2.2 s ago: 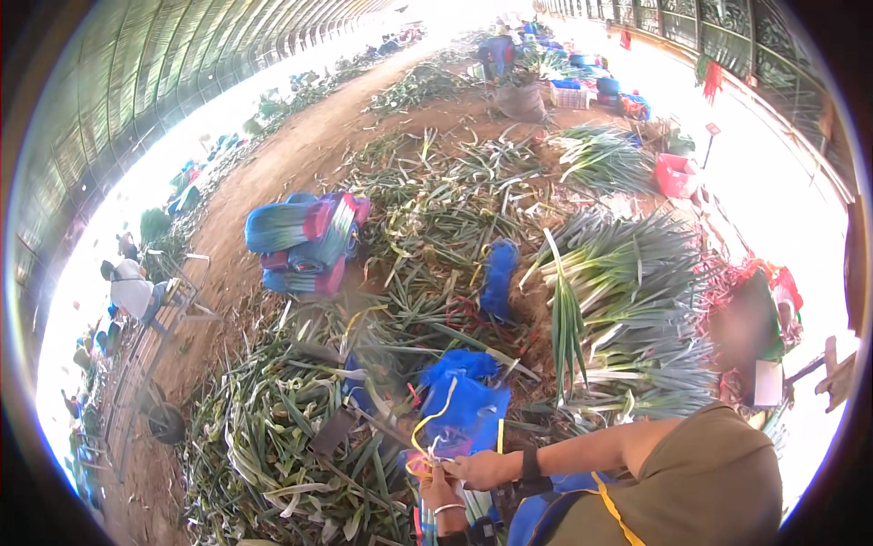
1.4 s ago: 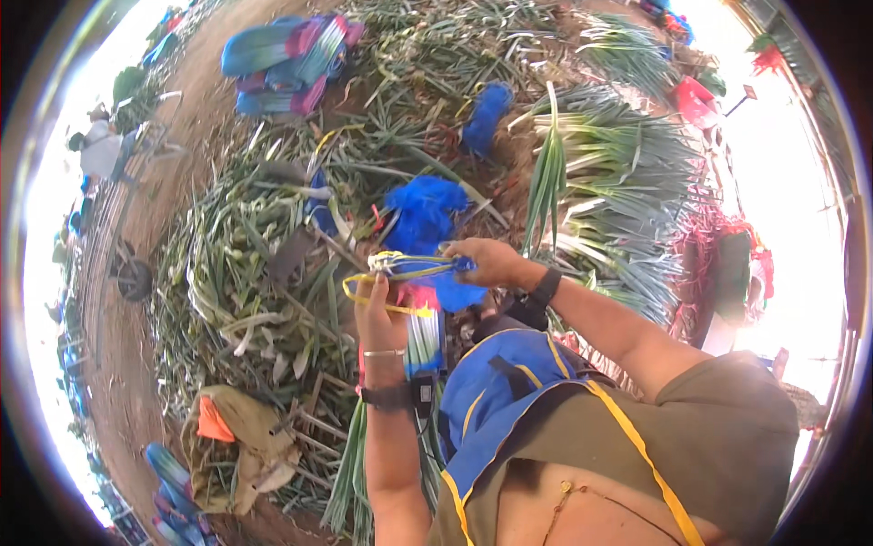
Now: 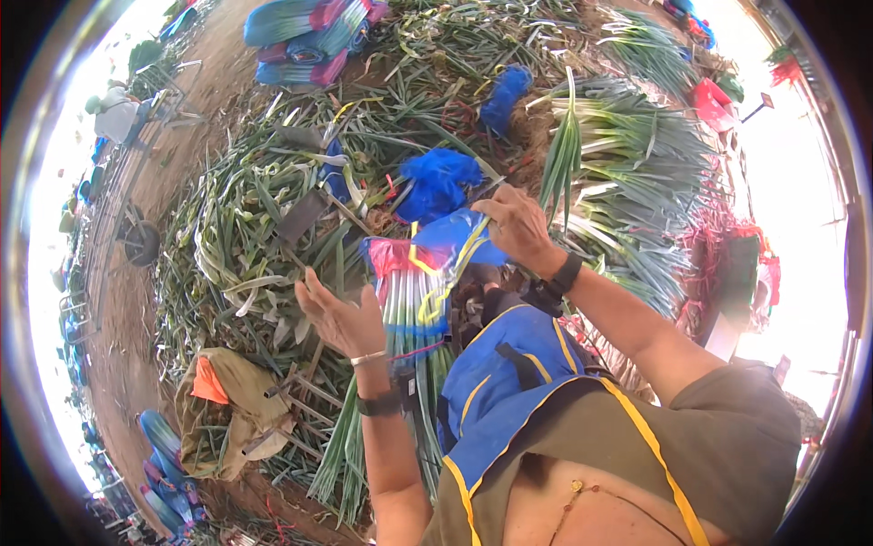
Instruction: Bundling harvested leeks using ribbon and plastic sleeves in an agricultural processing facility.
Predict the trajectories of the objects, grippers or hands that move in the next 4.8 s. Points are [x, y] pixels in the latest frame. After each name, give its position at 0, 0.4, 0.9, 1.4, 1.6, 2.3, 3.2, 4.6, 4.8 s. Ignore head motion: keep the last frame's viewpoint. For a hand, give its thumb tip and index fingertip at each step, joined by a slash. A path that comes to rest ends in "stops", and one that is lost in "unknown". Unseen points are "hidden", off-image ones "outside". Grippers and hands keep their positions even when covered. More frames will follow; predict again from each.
blue mesh bag with yellow drawstring: [454, 246] [431, 225] [429, 211] [450, 197] [441, 194] [406, 84] [377, 123] [404, 278] [405, 280]
left hand: [372, 283]/[327, 269] [413, 231]/[406, 228] [360, 238]/[358, 223] [359, 254]/[351, 235] [334, 236]/[334, 225] [262, 25]/[273, 28] [300, 170]/[302, 160] [356, 338]/[354, 337] [360, 341]/[362, 338]
right hand: [485, 219]/[476, 208] [453, 206]/[450, 201] [491, 185]/[491, 188] [532, 158]/[531, 144] [540, 155]/[537, 144] outside [445, 134]/[443, 126] [461, 320]/[455, 314] [446, 311]/[447, 307]

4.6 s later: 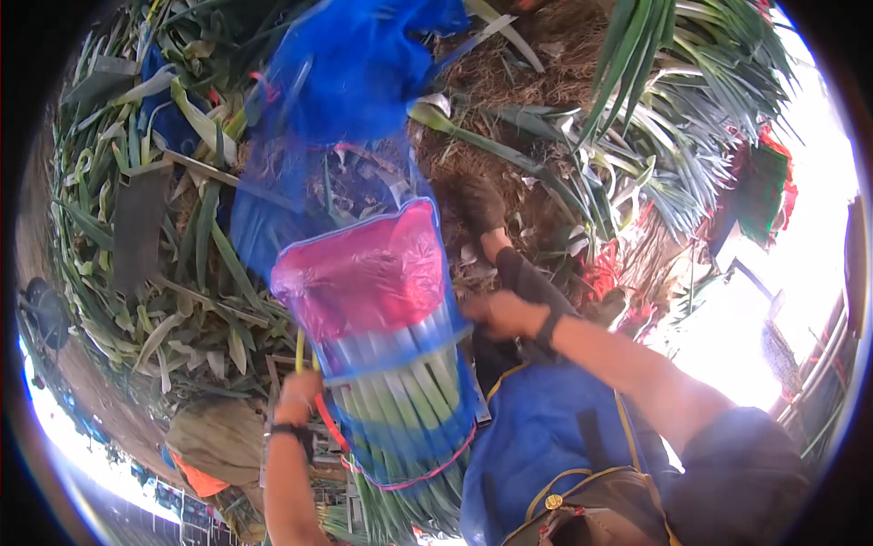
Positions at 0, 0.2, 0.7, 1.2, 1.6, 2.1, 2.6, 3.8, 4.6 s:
blue mesh bag with yellow drawstring: [348, 253] [356, 278] [360, 271] [373, 282] [356, 284] [356, 285] [355, 287] [359, 294] [376, 315]
left hand: [318, 383]/[313, 378] [334, 418]/[332, 404] [354, 437]/[346, 420] [361, 462]/[364, 463] [321, 478]/[318, 476] [286, 310]/[287, 301] [319, 386]/[316, 390] [309, 364]/[308, 363] [312, 364]/[309, 360]
right hand: [479, 327]/[465, 315] [466, 358]/[466, 348] [466, 358]/[457, 345] [484, 375]/[483, 364] [434, 252]/[430, 253] [429, 255]/[427, 260] [448, 308]/[454, 306] [439, 291]/[445, 293] [467, 425]/[475, 416]

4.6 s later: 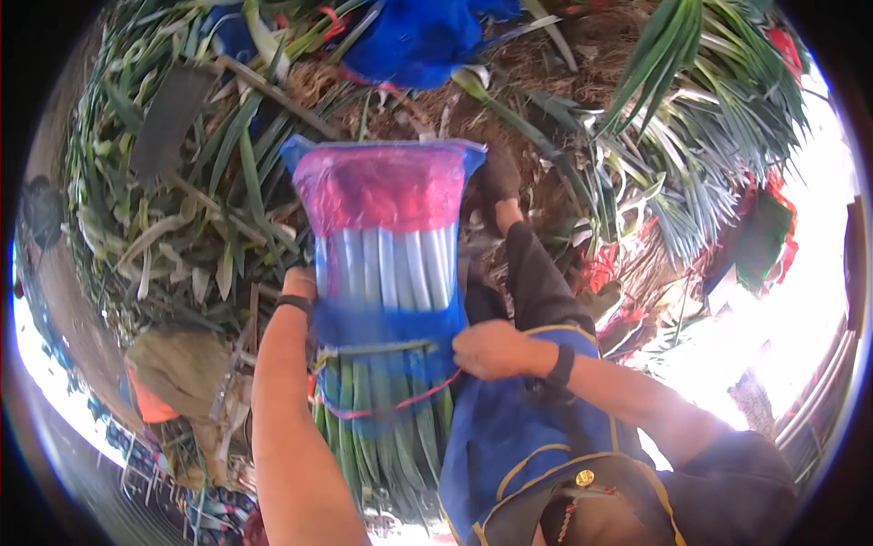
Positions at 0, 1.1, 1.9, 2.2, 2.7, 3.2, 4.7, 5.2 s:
blue mesh bag with yellow drawstring: [385, 259] [382, 273] [380, 304] [398, 277] [399, 270] [394, 248] stops
long knife with red handle: [556, 26] [556, 26] [556, 26] [556, 26] [556, 26] [556, 26] [487, 424] [461, 470]
left hand: [310, 283]/[308, 280] [466, 406]/[410, 394] [463, 404]/[400, 397] [471, 407]/[418, 411] [450, 411]/[402, 416] [466, 417]/[402, 432] [592, 449]/[538, 409] [559, 439]/[533, 409]
right hand: [458, 357]/[468, 350] [424, 392]/[419, 364] [405, 423]/[403, 392] [403, 414]/[400, 390] [401, 424]/[383, 400] [554, 82]/[555, 74] [552, 435]/[519, 423] [487, 478]/[468, 458]

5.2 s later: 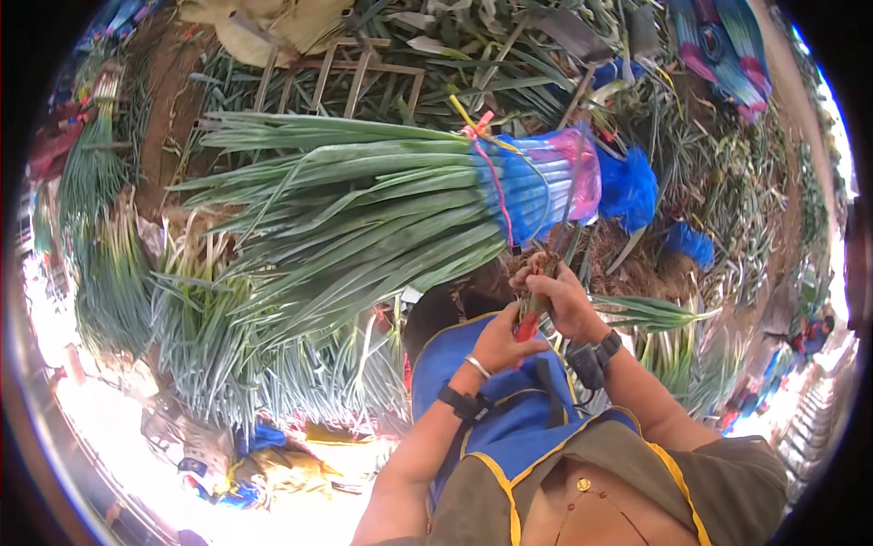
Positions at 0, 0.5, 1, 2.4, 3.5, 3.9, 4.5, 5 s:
long knife with red handle: [552, 253] [514, 203] [486, 237] [436, 263] [393, 210] [411, 229] [417, 239] [402, 208]
leek bundle with pink root wrap: [436, 198] [436, 198] [403, 194] [443, 210] [437, 219] stops
left hand: [529, 331]/[518, 305] [402, 291]/[408, 283] [358, 250]/[348, 276] [399, 285]/[398, 276] [409, 136]/[390, 147] [397, 172]/[360, 176] [356, 268]/[335, 185] [339, 269]/[318, 190]
right hand: [531, 284]/[527, 262] [497, 285]/[488, 256] [483, 286]/[471, 261] [410, 287]/[419, 264] [361, 290]/[371, 276] [369, 294]/[377, 274] [373, 294]/[385, 271] [374, 318]/[372, 280]

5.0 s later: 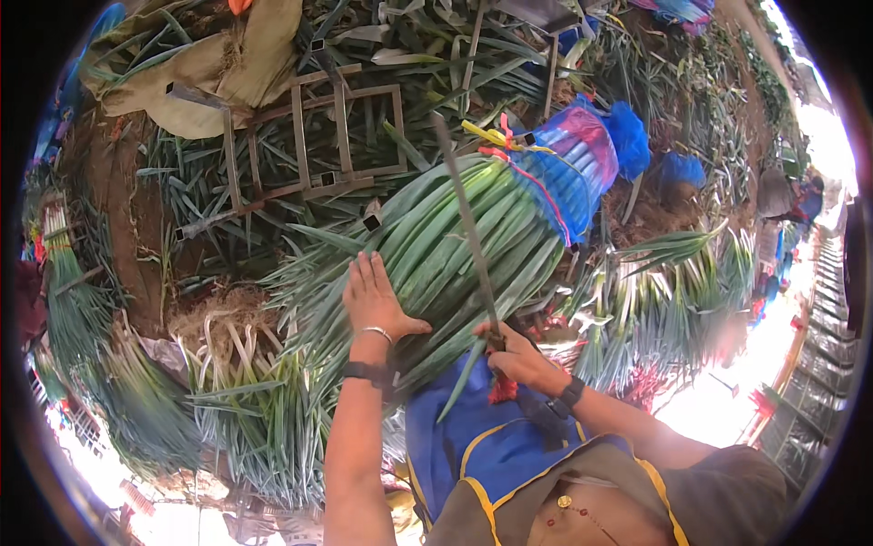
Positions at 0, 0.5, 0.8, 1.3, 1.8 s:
long knife with red handle: [475, 246] [425, 299] [438, 308] [423, 302] [409, 291]
right hand: [492, 363]/[473, 328] [493, 373]/[492, 341] [492, 384]/[487, 343] [469, 382]/[452, 342] [446, 350]/[424, 312]

